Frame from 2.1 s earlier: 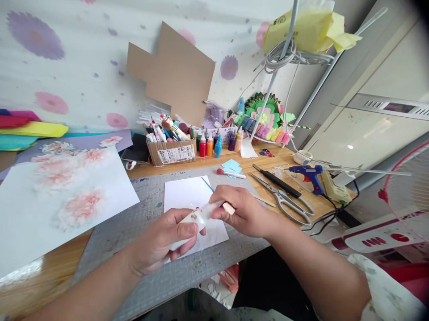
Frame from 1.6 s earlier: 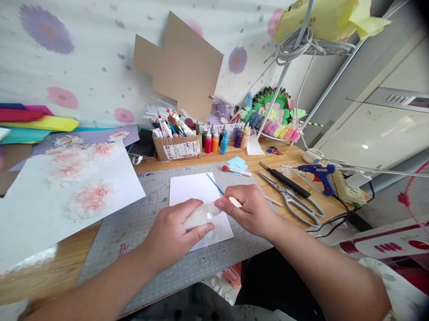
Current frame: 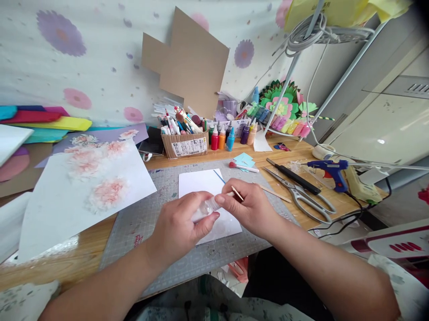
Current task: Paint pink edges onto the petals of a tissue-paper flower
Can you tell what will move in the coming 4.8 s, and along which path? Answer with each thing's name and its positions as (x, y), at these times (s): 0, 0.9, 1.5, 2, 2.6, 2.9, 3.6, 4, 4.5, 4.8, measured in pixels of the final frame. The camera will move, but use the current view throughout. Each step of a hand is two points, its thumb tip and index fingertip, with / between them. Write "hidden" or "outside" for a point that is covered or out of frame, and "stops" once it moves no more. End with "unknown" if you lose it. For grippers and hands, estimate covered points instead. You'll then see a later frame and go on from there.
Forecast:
white paint bottle: (205, 209) (206, 212) (197, 193) (195, 184) (197, 189) (197, 187) (207, 172) stops
clear nozzle cap: (218, 202) (229, 203) (259, 180) (253, 178) (248, 176) hidden hidden hidden hidden hidden
wooden craft stick: (237, 193) (245, 201) (281, 169) (248, 171) (260, 163) (239, 167) (216, 161) stops
left hand: (215, 212)/(212, 202) (217, 213)/(212, 222) (193, 184)/(207, 193) (200, 185)/(195, 183) (203, 193)/(196, 183) (207, 190)/(197, 181) (217, 179)/(204, 165) (214, 177)/(209, 171) (214, 173)/(212, 169) (215, 174)/(211, 170)
right hand: (212, 196)/(226, 207) (222, 216)/(218, 208) (264, 196)/(253, 181) (244, 178)/(247, 176) (247, 164)/(250, 175) (226, 177)/(226, 182) (209, 189)/(211, 179) (204, 186)/(212, 183) stops

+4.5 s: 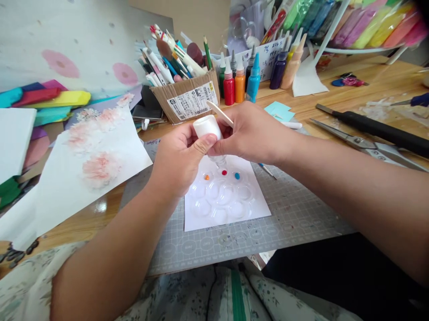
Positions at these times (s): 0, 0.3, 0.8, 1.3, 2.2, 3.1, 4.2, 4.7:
wooden craft stick: (221, 114) (220, 112) (219, 113) (219, 110) (216, 108) stops

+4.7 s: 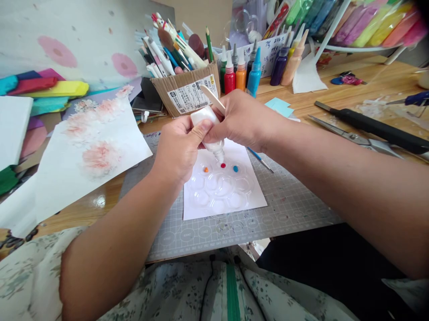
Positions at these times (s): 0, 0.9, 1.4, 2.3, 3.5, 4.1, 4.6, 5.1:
white paint bottle: (208, 128) (208, 127) (205, 126) (193, 132) (199, 130) (199, 131) (200, 134) (201, 136)
clear nozzle cap: hidden hidden hidden (274, 130) (243, 117) (248, 113) (238, 124) (244, 122)
wooden craft stick: (213, 99) (212, 99) (209, 97) (310, 88) (305, 64) (296, 73) (294, 72) (291, 79)
left hand: (216, 117)/(215, 117) (214, 119)/(215, 116) (207, 115)/(212, 114) (187, 116)/(190, 119) (222, 126)/(201, 129) (219, 134)/(198, 131) (221, 135)/(201, 135) (217, 135)/(202, 135)
right hand: (209, 142)/(211, 136) (208, 142)/(211, 136) (206, 136)/(214, 133) (278, 115)/(277, 111) (231, 111)/(263, 134) (221, 132)/(234, 122) (229, 112)/(246, 138) (227, 134)/(236, 134)

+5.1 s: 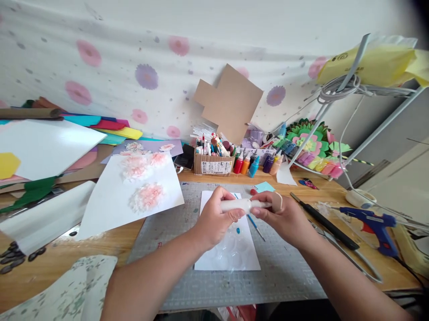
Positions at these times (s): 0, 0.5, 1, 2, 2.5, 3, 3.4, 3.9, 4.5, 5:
white paint bottle: (235, 206) (264, 190) (259, 170) stops
clear nozzle cap: (257, 204) (280, 172) (273, 167) (264, 160) stops
wooden craft stick: (280, 200) (297, 168) hidden hidden (261, 201) stops
thin blue paintbrush: (252, 222) (252, 222) (252, 222) (252, 222) (269, 202) (266, 195) (256, 203) (248, 210) (246, 210) (243, 210)
left hand: (245, 209)/(231, 203) (235, 198)/(226, 192) (219, 189)/(214, 187) (231, 265)/(239, 274) (228, 291)/(241, 302) (232, 288)/(238, 292) (236, 294)/(239, 294) (238, 291)/(237, 296) (238, 294)/(239, 294) (237, 290)/(239, 294)
right hand: (249, 209)/(251, 208) (265, 174)/(268, 177) (262, 158)/(266, 155) (246, 213)/(247, 206) (269, 210)/(271, 213) (265, 199)/(267, 208) (263, 207)/(261, 212) (249, 217)/(248, 225) (248, 216)/(247, 226) (245, 214)/(245, 225)

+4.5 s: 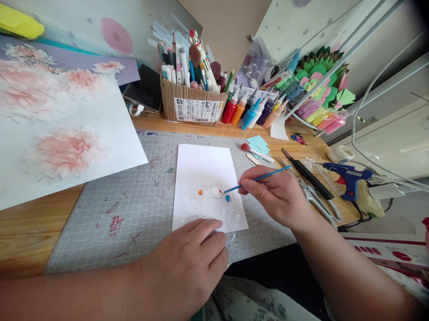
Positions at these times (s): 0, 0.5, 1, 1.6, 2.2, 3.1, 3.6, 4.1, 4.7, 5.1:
thin blue paintbrush: (256, 179) (250, 179) (249, 174) (248, 172) (248, 175) (246, 176) (247, 173) (247, 175) (248, 173) (245, 176)
right hand: (243, 180)/(240, 191) (240, 178)/(237, 190) (237, 175)/(235, 187) (238, 174)/(235, 187) (236, 175)/(234, 187) (236, 174)/(234, 185) (237, 172)/(235, 184) (235, 174)/(233, 184) stops

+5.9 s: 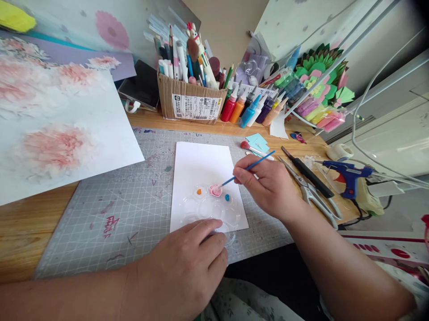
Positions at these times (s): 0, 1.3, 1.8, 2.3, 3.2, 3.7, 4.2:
left hand: (220, 260)/(225, 257) (220, 265)/(223, 262) (221, 263)/(224, 263) (222, 264)/(224, 265) (220, 263)/(222, 266) (219, 264)/(223, 266) (221, 262)/(225, 260)

